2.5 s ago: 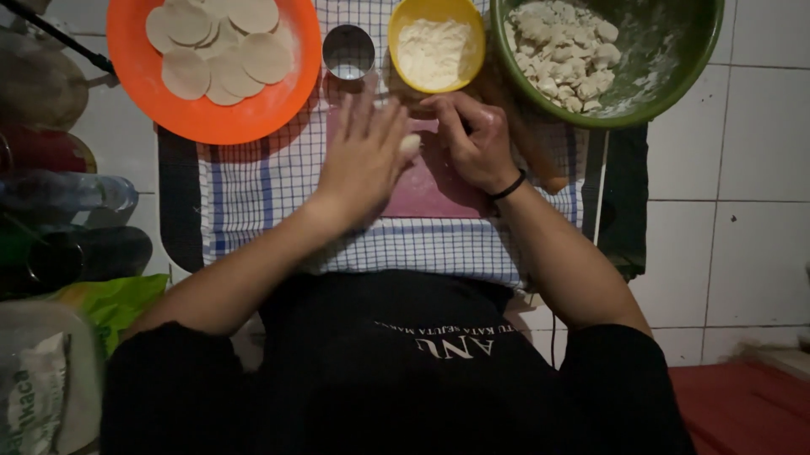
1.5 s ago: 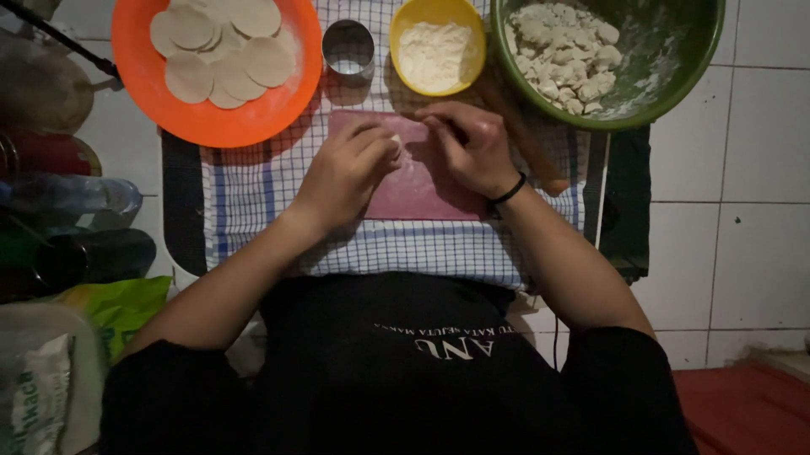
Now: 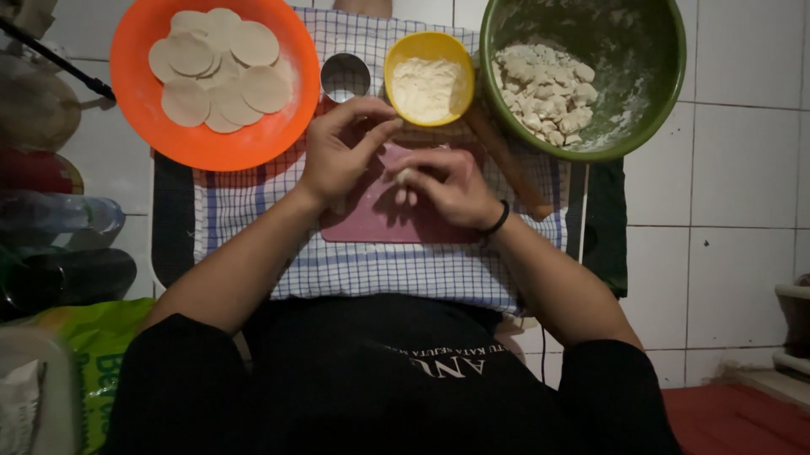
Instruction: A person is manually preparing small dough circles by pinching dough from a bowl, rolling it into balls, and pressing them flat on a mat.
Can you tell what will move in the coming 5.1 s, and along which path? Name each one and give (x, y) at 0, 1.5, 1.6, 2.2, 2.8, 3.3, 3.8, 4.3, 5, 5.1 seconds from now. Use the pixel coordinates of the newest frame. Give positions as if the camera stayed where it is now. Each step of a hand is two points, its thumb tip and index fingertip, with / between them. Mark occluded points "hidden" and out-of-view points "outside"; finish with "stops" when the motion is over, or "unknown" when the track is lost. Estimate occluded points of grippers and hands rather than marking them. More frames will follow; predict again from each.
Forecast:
small white dough ball: (404, 178) (392, 184) (390, 182) (387, 189) (401, 188) (396, 190) (391, 192) hidden hidden hidden
left hand: (396, 126)/(396, 113) (394, 117)/(396, 138) stops
right hand: (399, 173)/(385, 171) (389, 184)/(374, 189) (387, 179)/(371, 178) (381, 206)/(371, 186) (383, 213)/(384, 192) (386, 189)/(374, 192) (379, 205)/(370, 183) (383, 200)/(377, 169) (396, 179)/(383, 182) (393, 182)/(377, 184)

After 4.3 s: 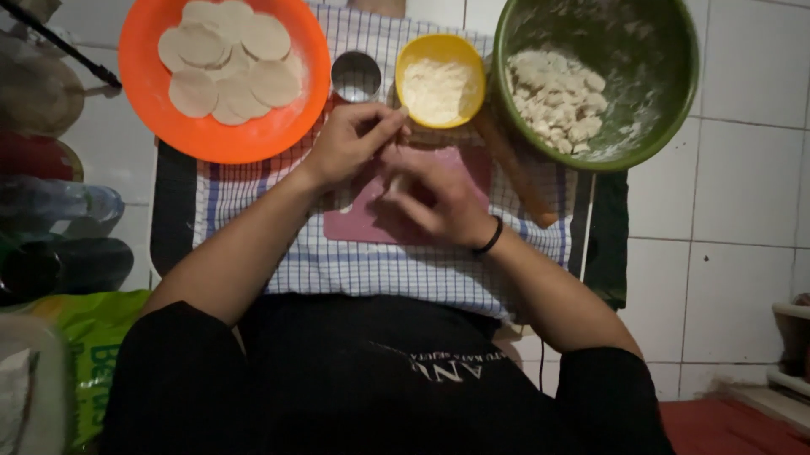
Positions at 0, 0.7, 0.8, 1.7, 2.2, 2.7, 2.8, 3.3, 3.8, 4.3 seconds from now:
small white dough ball: hidden hidden hidden (408, 180) hidden hidden hidden (391, 201) (413, 186) hidden
right hand: (392, 197)/(387, 165) (406, 176)/(392, 178) (403, 179)/(387, 180) (400, 180)/(381, 166) (407, 173)/(384, 165) (415, 181)/(412, 226) (419, 180)/(427, 233) (386, 208)/(374, 188) (399, 183)/(387, 186) (425, 174)/(440, 226)

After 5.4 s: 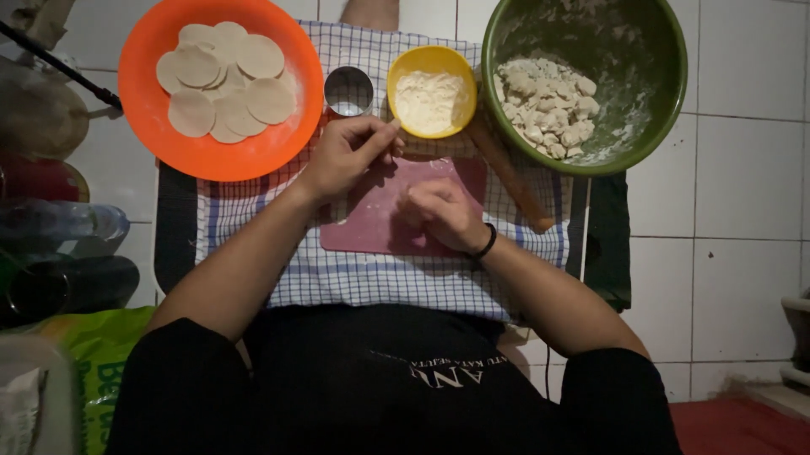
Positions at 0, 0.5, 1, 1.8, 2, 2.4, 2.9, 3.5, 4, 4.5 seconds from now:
small white dough ball: hidden (392, 190) (394, 188) (398, 184) (394, 195) (399, 193) (406, 190) (414, 187) stops
right hand: (412, 192)/(420, 223) (385, 186)/(367, 175) (401, 185)/(384, 179) (408, 176)/(377, 157) (389, 203)/(377, 185) (400, 181)/(374, 169) (425, 173)/(440, 232) (399, 188)/(379, 176) (404, 184)/(380, 178) (403, 197)/(388, 187)

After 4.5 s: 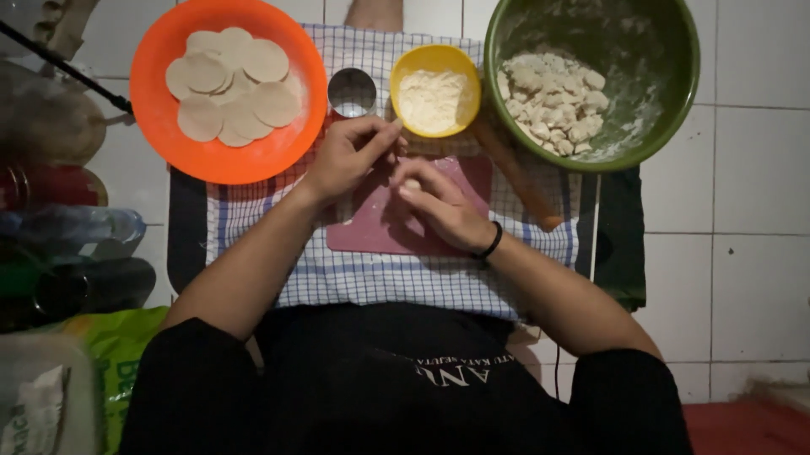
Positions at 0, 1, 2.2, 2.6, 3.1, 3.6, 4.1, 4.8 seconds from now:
small white dough ball: (411, 186) hidden (413, 179) (412, 180) (411, 181) hidden hidden (395, 184)
right hand: (404, 198)/(389, 189) (417, 177)/(386, 194) (404, 178)/(390, 144) (421, 179)/(394, 196) (407, 182)/(386, 161) (406, 184)/(390, 181) (411, 180)/(390, 178) (393, 182)/(376, 156)

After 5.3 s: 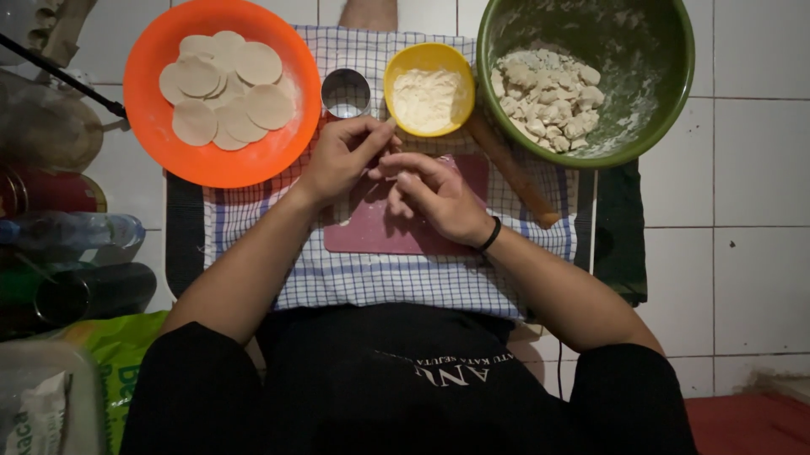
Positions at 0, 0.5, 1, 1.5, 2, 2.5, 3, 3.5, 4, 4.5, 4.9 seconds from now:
small white dough ball: (393, 185) (394, 186) (395, 187) (411, 181) (401, 180) (390, 180) (400, 186) (410, 192) (405, 185) (399, 178) (411, 177)
right hand: (403, 170)/(380, 153) (415, 184)/(430, 230) (387, 201)/(382, 171) (395, 177)/(375, 157) (402, 200)/(411, 221) (395, 189)/(370, 166) (406, 174)/(387, 188) (394, 191)/(380, 188) (433, 171)/(439, 228) (389, 185)/(377, 148) (400, 175)/(384, 169)

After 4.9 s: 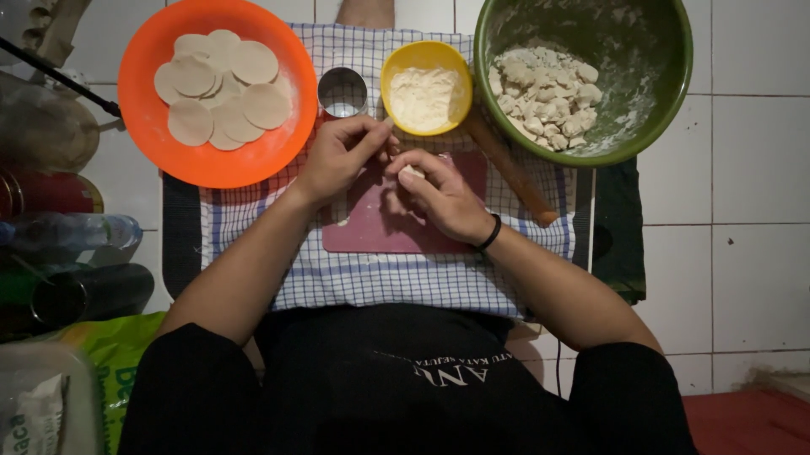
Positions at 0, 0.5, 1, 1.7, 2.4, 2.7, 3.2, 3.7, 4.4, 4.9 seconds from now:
small white dough ball: (411, 174) hidden hidden (392, 190) (398, 179) (402, 173) (407, 165) (410, 171) (402, 183) (396, 192)
right hand: (401, 173)/(384, 166) (406, 179)/(388, 187) (406, 181)/(393, 200) (390, 192)/(368, 171) (394, 185)/(379, 173) (411, 173)/(391, 166) (402, 180)/(391, 134) (395, 172)/(376, 152) (422, 173)/(434, 223) (387, 208)/(381, 182)

